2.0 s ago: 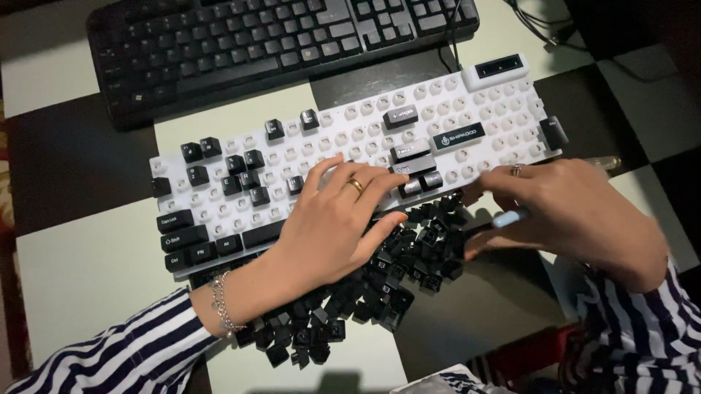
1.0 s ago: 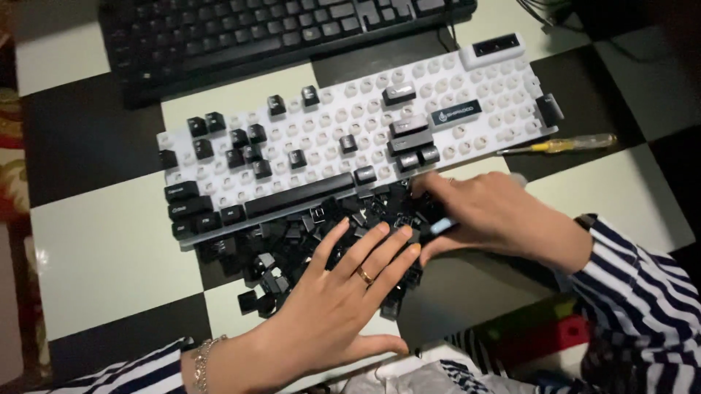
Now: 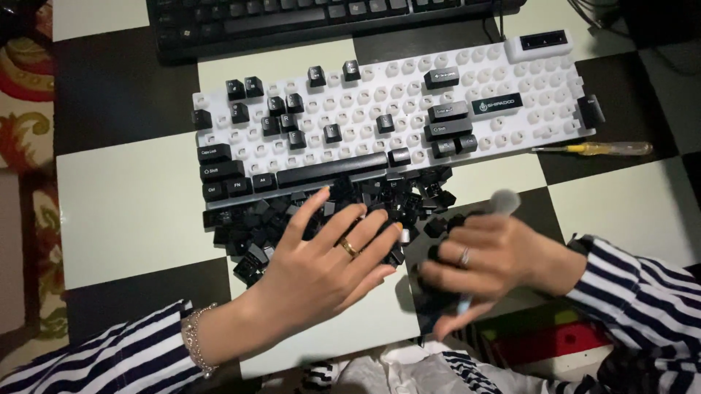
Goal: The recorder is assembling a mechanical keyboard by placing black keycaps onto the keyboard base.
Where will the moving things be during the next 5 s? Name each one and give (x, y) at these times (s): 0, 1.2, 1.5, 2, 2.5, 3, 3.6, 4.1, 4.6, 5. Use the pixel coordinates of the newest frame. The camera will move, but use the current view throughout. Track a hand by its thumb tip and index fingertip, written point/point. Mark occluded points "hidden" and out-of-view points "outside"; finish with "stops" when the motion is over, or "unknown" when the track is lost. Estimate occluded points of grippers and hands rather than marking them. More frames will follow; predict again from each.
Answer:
blue-handled makeup brush: (483, 252) (469, 227) (466, 224) (475, 219) (484, 214) (474, 270) (419, 277) (439, 261) (428, 263) (423, 262)
wide black 0/Ins keycap: hidden (398, 224) (398, 215) (409, 222) (400, 210) (384, 209) (374, 215) (376, 217) (372, 218) (355, 208)
left hand: (391, 273)/(393, 229) (371, 245)/(366, 223) (381, 246)/(370, 216) (389, 242)/(430, 207) (386, 215)/(400, 171) (384, 231)/(386, 169) (382, 234)/(387, 180) (381, 236)/(379, 181) (371, 235)/(386, 197) (362, 228)/(375, 193)
right hand: (439, 333)/(428, 255) (421, 232)/(421, 212) (422, 224)/(423, 205) (413, 233)/(421, 213) (416, 218)/(416, 189) (456, 347)/(423, 269) (431, 371)/(429, 294) (408, 323)/(432, 276) (404, 307)/(431, 270) (410, 322)/(432, 279)

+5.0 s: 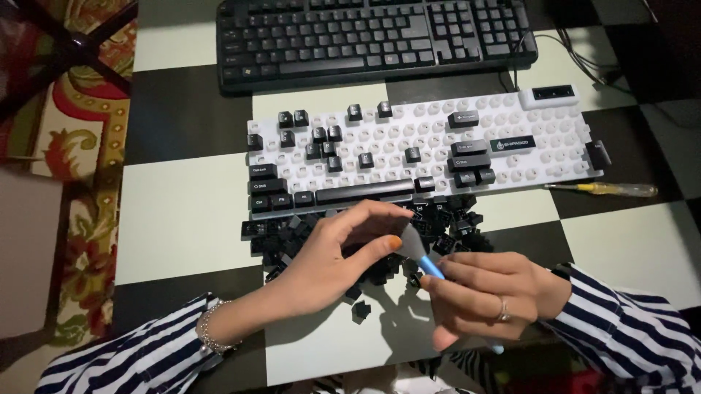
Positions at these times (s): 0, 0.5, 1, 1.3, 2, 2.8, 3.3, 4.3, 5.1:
blue-handled makeup brush: (447, 285) (444, 283) (465, 279) (494, 256) (508, 239) (522, 183) (518, 161) (514, 166) (600, 179)
wide black 0/Ins keycap: (389, 228) (387, 228) (401, 232) (409, 247) (425, 232) (441, 176) (438, 155) (434, 163) (516, 157)
left hand: (395, 246)/(408, 217) (392, 245)/(403, 220) (396, 248)/(405, 218) (407, 265)/(416, 227) (417, 254)/(427, 201) (432, 191)/(445, 149) (431, 168)/(440, 132) (424, 169)/(433, 138) (514, 152)/(530, 121)
right hand: (432, 340)/(455, 302) (423, 326)/(445, 300) (430, 333)/(458, 295) (425, 273)/(438, 248) (437, 245)/(444, 216) (460, 191)/(462, 165) (457, 169)/(458, 146) (456, 180)/(454, 155) (540, 191)/(526, 159)

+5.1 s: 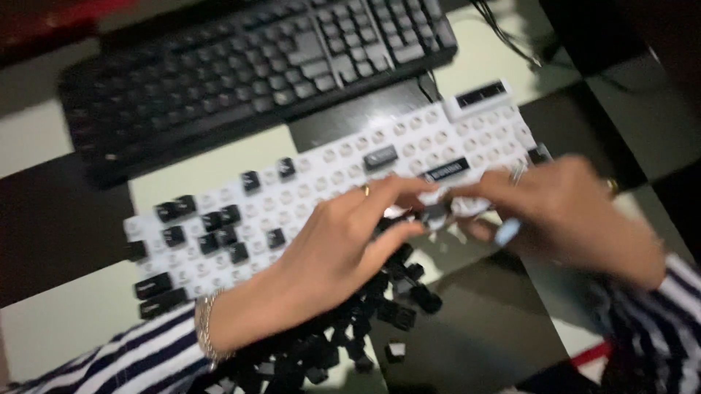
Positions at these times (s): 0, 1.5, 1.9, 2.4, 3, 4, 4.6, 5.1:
blue-handled makeup brush: (528, 211) (572, 184) (567, 182) (492, 269) (403, 321) (406, 313) (411, 306) (389, 351)
wide black 0/Ins keycap: (434, 212) (489, 186) (487, 189) (486, 213) stops
long black plus keycap: hidden hidden hidden hidden hidden (351, 315) (329, 337) (304, 363)
left hand: (417, 234)/(429, 192) (472, 227)/(485, 180) (473, 231)/(479, 185) (395, 341)/(387, 252) outside/(295, 321) outside/(273, 372) outside (292, 393)/(290, 367)
right hand: (472, 231)/(451, 198) (533, 210)/(499, 175) (521, 211)/(498, 177) (448, 341)/(417, 236) (352, 370)/(334, 294) (352, 326)/(349, 306) (363, 335)/(351, 308) (337, 348)/(336, 329)

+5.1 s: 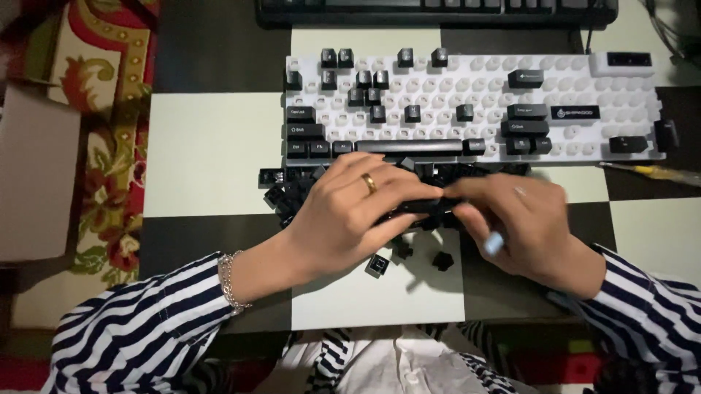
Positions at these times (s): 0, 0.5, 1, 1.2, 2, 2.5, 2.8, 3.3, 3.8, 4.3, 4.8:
blue-handled makeup brush: (513, 219) (450, 264) (473, 276) (449, 277) (456, 265) (555, 225) (688, 201) outside outside outside outside
long black plus keycap: (429, 205) (414, 212) (415, 215) (407, 210) (415, 202) (474, 220) (581, 195) (691, 109) (691, 105) (688, 105) (684, 105)
left hand: (415, 222)/(433, 190) (402, 228)/(435, 200) (404, 225)/(430, 200) (400, 227)/(427, 200) (403, 229)/(429, 185) (465, 230)/(492, 163) (585, 201)/(621, 138) (666, 143)/outside (666, 148)/(696, 90) (672, 142)/(700, 85) (669, 141)/outside
right hand: (458, 206)/(459, 191) (432, 336)/(440, 271) (435, 327)/(464, 277) (422, 319)/(439, 279) (434, 314)/(437, 266) (486, 247)/(475, 194) (581, 237)/(586, 167) (699, 125)/(694, 90) (689, 126)/(672, 90) (687, 130)/(663, 86) (690, 131)/(675, 89)

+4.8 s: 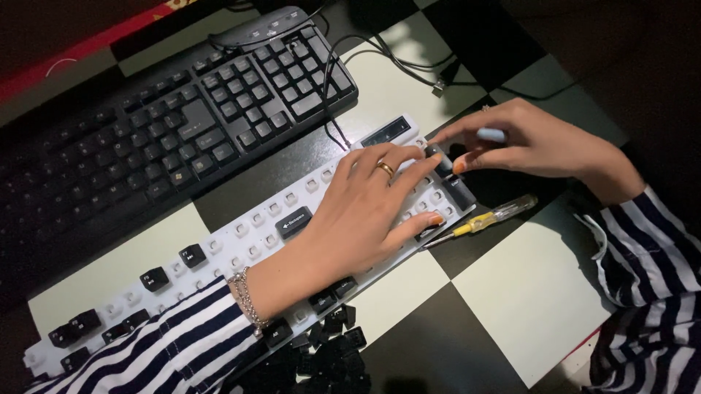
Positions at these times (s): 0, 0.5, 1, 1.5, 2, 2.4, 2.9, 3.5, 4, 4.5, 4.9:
blue-handled makeup brush: (498, 136) (502, 139) (510, 122) (397, 312) outside outside outside outside outside outside outside
long black plus keycap: (440, 162) (442, 164) (434, 176) stops
left hand: (435, 220)/(431, 156) (438, 218)/(435, 160) (437, 221)/(420, 161) outside/(252, 366) outside outside outside outside outside outside outside
right hand: (467, 166)/(437, 134) (467, 172)/(438, 138) (456, 169)/(438, 136) (352, 359)/(317, 313) outside outside outside outside outside outside outside

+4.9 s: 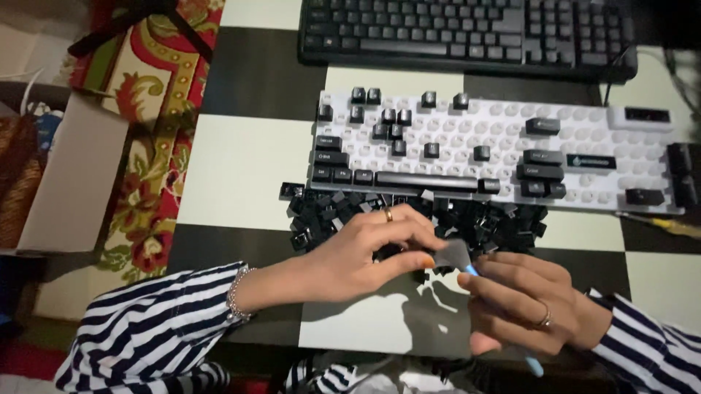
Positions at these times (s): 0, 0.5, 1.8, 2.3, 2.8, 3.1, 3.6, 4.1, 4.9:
blue-handled makeup brush: (490, 301) (484, 313) (472, 278) (464, 290) (469, 298) (464, 298) (470, 295) (468, 301) (484, 275)
small black keycap: (436, 253) (440, 259) (423, 222) (425, 229) (428, 239) (430, 241) (430, 239) (431, 243) (418, 219)
left hand: (427, 262)/(442, 247) (426, 275)/(450, 247) (410, 227)/(425, 212) (415, 242)/(430, 228) (419, 246)/(434, 233) (419, 247)/(434, 236) (418, 243)/(435, 231) (419, 249)/(434, 241) (407, 223)/(424, 213)
right hand: (467, 341)/(477, 302) (459, 335)/(473, 314) (440, 301)/(464, 283) (439, 318)/(455, 294) (435, 317)/(438, 296) (436, 311)/(434, 295) (440, 306)/(443, 292) (438, 313)/(439, 294) (446, 290)/(445, 277)

